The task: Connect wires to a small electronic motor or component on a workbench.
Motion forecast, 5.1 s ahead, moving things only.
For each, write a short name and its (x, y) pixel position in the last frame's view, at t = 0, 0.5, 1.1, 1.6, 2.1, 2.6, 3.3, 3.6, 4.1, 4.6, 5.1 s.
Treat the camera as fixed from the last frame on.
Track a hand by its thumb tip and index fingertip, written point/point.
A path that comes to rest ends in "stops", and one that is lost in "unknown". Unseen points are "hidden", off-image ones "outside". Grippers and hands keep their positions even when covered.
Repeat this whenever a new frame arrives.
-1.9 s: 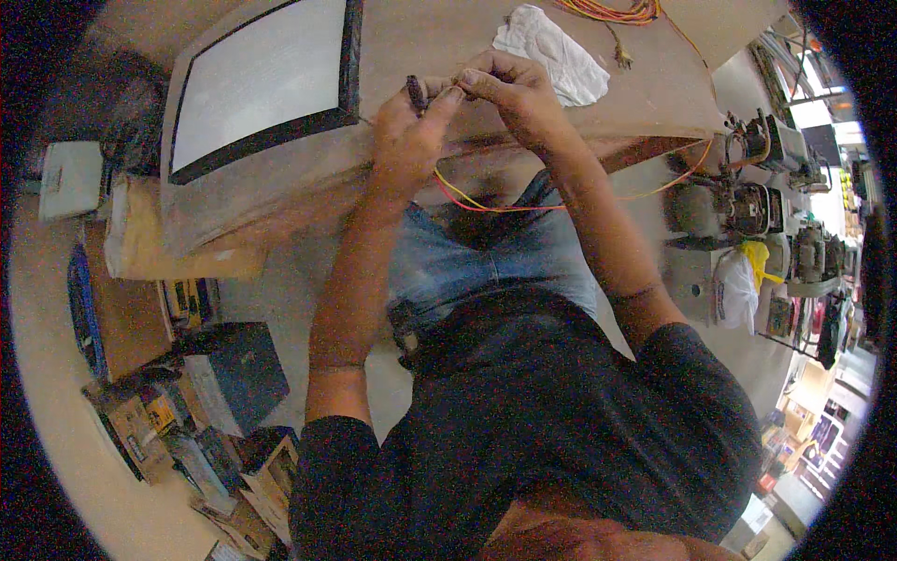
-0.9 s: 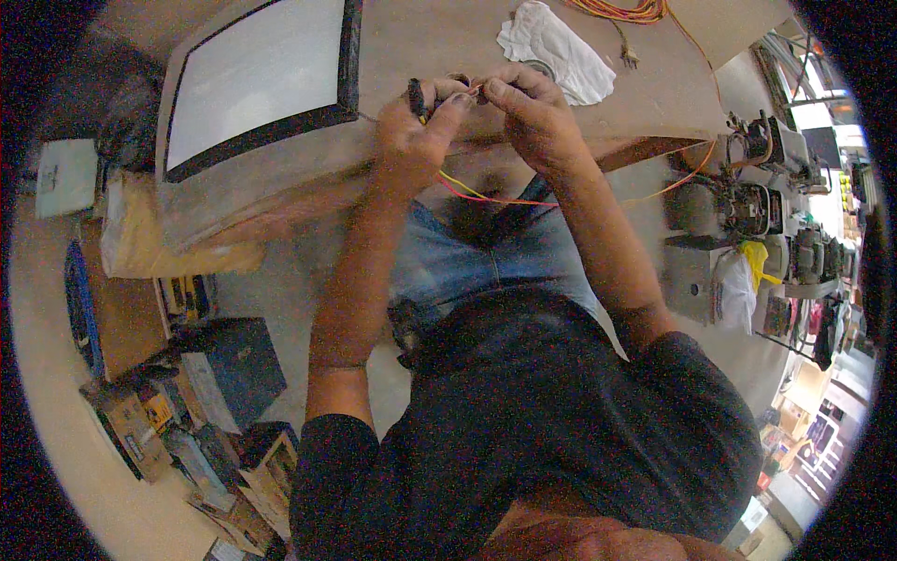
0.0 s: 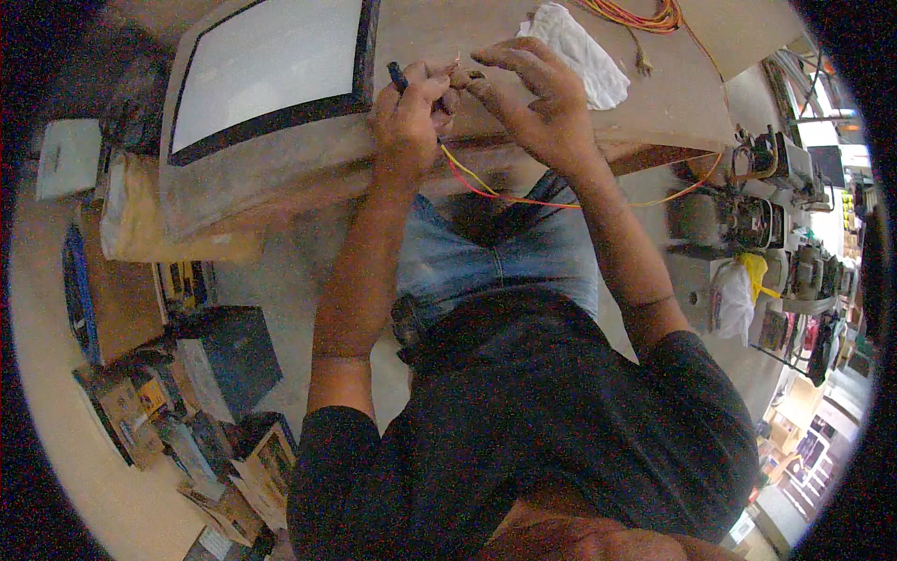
red and yellow electrical cord: (451, 160) (459, 166) (466, 175) (458, 175) (451, 187) (449, 183) (449, 186) (448, 192) (442, 175) (450, 170) (460, 172)
roll of black electrical tape: (549, 77) (549, 77) (549, 77) (549, 77) (549, 77) (549, 77) (549, 77) (549, 77) (549, 77) (539, 82) (484, 113)
left hand: (436, 71)/(453, 75) (448, 74)/(464, 86) (472, 87)/(477, 107) (466, 81)/(468, 92) (469, 102)/(477, 107) (476, 101)/(474, 112) (463, 85)/(463, 91) (474, 102)/(467, 102) (430, 81)/(441, 86) (428, 85)/(446, 89) (440, 91)/(449, 87)
right hand: (485, 86)/(483, 56) (483, 85)/(482, 61) (494, 77)/(487, 74) (481, 80)/(477, 78) (500, 98)/(494, 82) (506, 110)/(504, 98) (497, 99)/(494, 85) (491, 104)/(490, 91) (598, 105)/(593, 83) (530, 101)/(534, 81) (507, 133)/(498, 118)

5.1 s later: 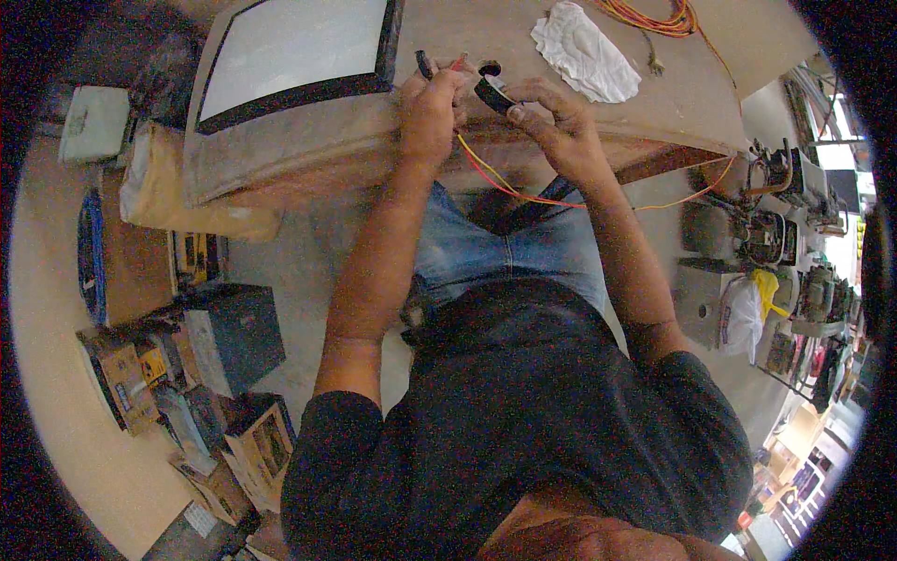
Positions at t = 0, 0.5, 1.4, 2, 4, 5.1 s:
red and yellow electrical cord: (469, 153) (464, 157) (466, 157) (460, 148) (460, 172) (451, 152)
roll of black electrical tape: (495, 95) (498, 85) (503, 91) (497, 97) (454, 75) (462, 92)
left hand: (453, 73)/(463, 71) (479, 85)/(478, 78) (471, 81)/(472, 84) (440, 79)/(445, 82) (451, 93)/(448, 96) (447, 78)/(453, 87)
right hand: (516, 114)/(508, 100) (520, 105)/(513, 87) (494, 94)/(491, 79) (502, 99)/(497, 97) (483, 55)/(457, 36) (465, 90)/(466, 70)

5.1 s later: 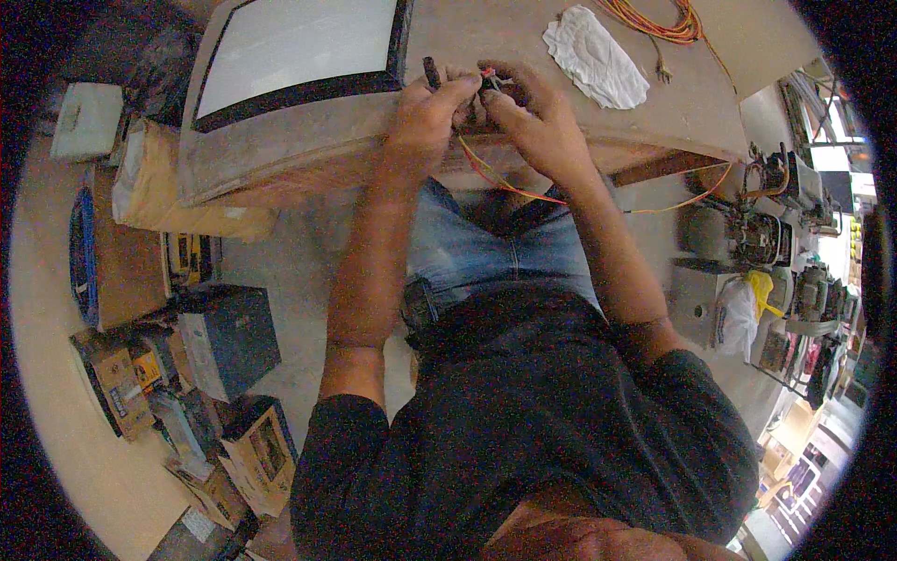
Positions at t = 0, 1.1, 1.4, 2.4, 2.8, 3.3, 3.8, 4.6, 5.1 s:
red and yellow electrical cord: (471, 154) (460, 161) (468, 150) (455, 166) (450, 169) (468, 153) (466, 166) (473, 176) (482, 140)
roll of black electrical tape: (486, 95) (496, 97) (499, 97) (486, 92) (457, 52) (485, 100) (484, 68) (466, 49) (475, 96)
left hand: (470, 81)/(473, 89) (464, 70)/(471, 86) (469, 83)/(460, 88) (454, 75)/(460, 74) (464, 91)/(461, 93) (459, 72)/(464, 82) (473, 95)/(484, 87) (483, 83)/(478, 84) (445, 52)/(460, 57)
right hand: (490, 93)/(489, 73) (473, 91)/(466, 95) (492, 83)/(481, 79) (519, 56)/(491, 47) (495, 21)/(470, 5) (521, 94)/(501, 67) (506, 52)/(472, 42) (467, 38)/(454, 17) (497, 117)/(498, 91)

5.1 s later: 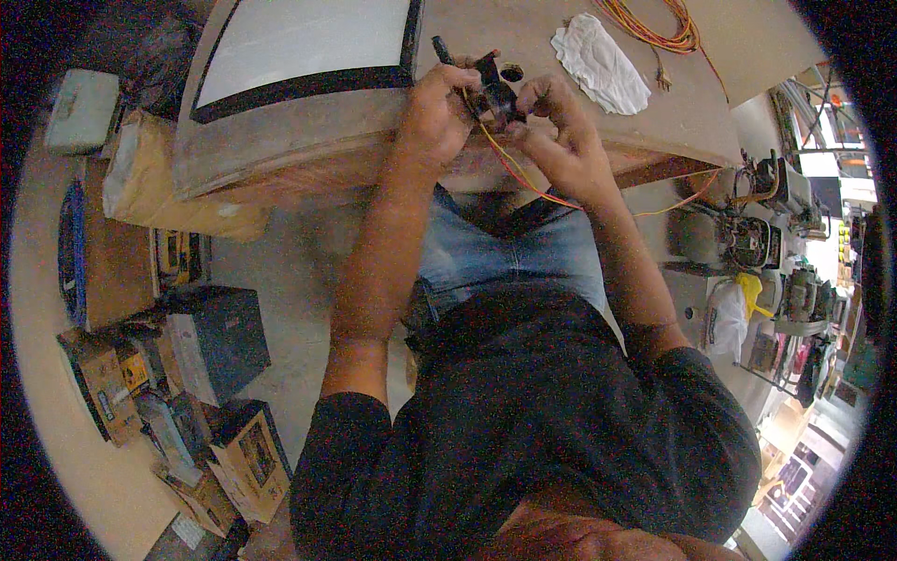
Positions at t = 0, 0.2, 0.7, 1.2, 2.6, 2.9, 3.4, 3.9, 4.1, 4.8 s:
red and yellow electrical cord: (495, 146) (495, 149) (491, 150) (496, 163) (486, 193) (490, 191) (474, 170) (472, 166) (471, 170) (476, 159)
roll of black electrical tape: (495, 105) (516, 100) (501, 100) (510, 81) (497, 49) (489, 80) (488, 27) (504, 53) (499, 32) (513, 115)
left hand: (464, 59)/(477, 64) (506, 76)/(500, 77) (495, 74)/(487, 77) (498, 94)/(489, 82) (485, 86)/(469, 89) (479, 69)/(473, 80) (487, 89)/(484, 101) (486, 87)/(487, 105) (482, 84)/(485, 102) (456, 72)/(463, 86)
right hand: (515, 126)/(516, 101) (526, 88)/(529, 79) (501, 94)/(491, 92) (503, 86)/(498, 77) (529, 40)/(515, 12) (525, 78)/(508, 46) outside (532, 41)/(517, 26) outside (556, 82)/(523, 63)

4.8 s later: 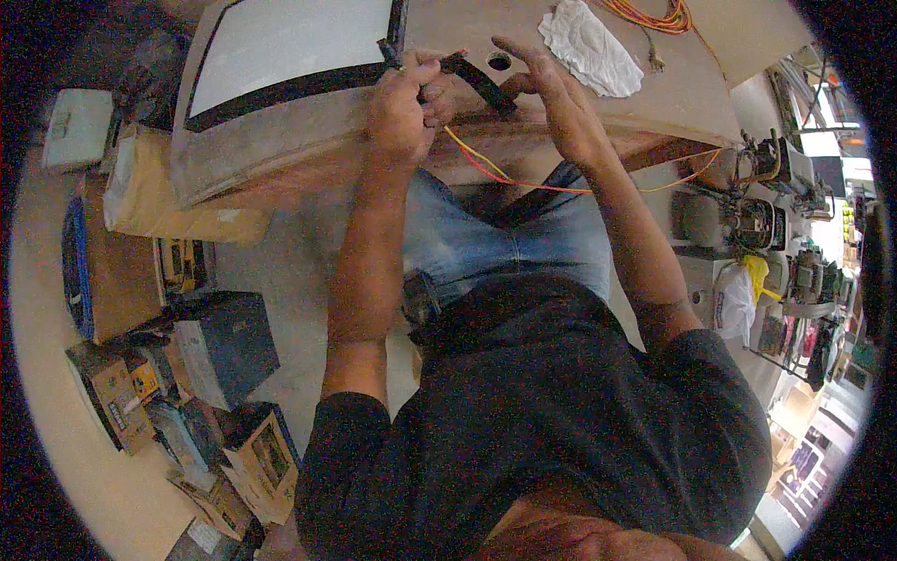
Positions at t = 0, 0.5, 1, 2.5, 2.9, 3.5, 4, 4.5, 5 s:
red and yellow electrical cord: (461, 146) (468, 162) (452, 150) (461, 156) (456, 143) (467, 154) (472, 174) (473, 164) (478, 169)
roll of black electrical tape: (498, 98) (459, 19) (485, 58) (491, 93) (504, 114) (518, 103) (502, 124) (525, 140) (512, 30)
left hand: (434, 58)/(443, 72) (437, 52)/(432, 64) (448, 80)/(433, 79) (459, 78)/(462, 95) (450, 67)/(453, 77) (471, 90)/(474, 106) (482, 114)/(488, 96) (466, 87)/(472, 90) (497, 110)/(492, 111)
right hand: (539, 59)/(505, 44) outside (573, 11)/outside (552, 47)/(497, 38) (556, 105)/(523, 60) (578, 73)/(522, 48) (557, 170)/(519, 67) (574, 184)/(560, 90) outside

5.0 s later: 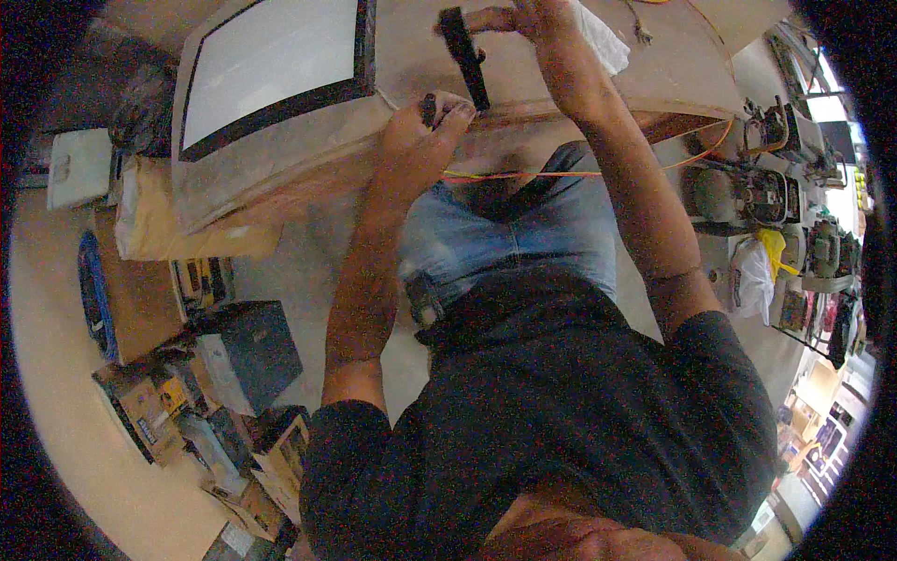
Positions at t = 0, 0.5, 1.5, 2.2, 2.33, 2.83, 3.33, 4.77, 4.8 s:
red and yellow electrical cord: (455, 175) (441, 151) (465, 148) (443, 146) (439, 147) (457, 154) (460, 162) (451, 139) (453, 143)
roll of black electrical tape: (453, 29) (478, 154) (499, 201) (457, 138) (460, 150) (464, 124) (472, 110) (478, 78) (477, 79)
left hand: (466, 112)/(464, 112) (433, 90)/(445, 91) (448, 85)/(455, 62) (436, 94)/(447, 80) (437, 94)/(448, 81) (446, 84)/(453, 66) (437, 78)/(445, 67) (450, 64)/(452, 66) (449, 69)/(450, 69)
right hand: outside (485, 212)/(483, 118) (500, 192)/(519, 121) (491, 103)/(477, 75) (488, 95)/(473, 72) (481, 100)/(470, 70) (479, 83)/(480, 70) (465, 53)/(468, 46) (465, 52)/(468, 44)

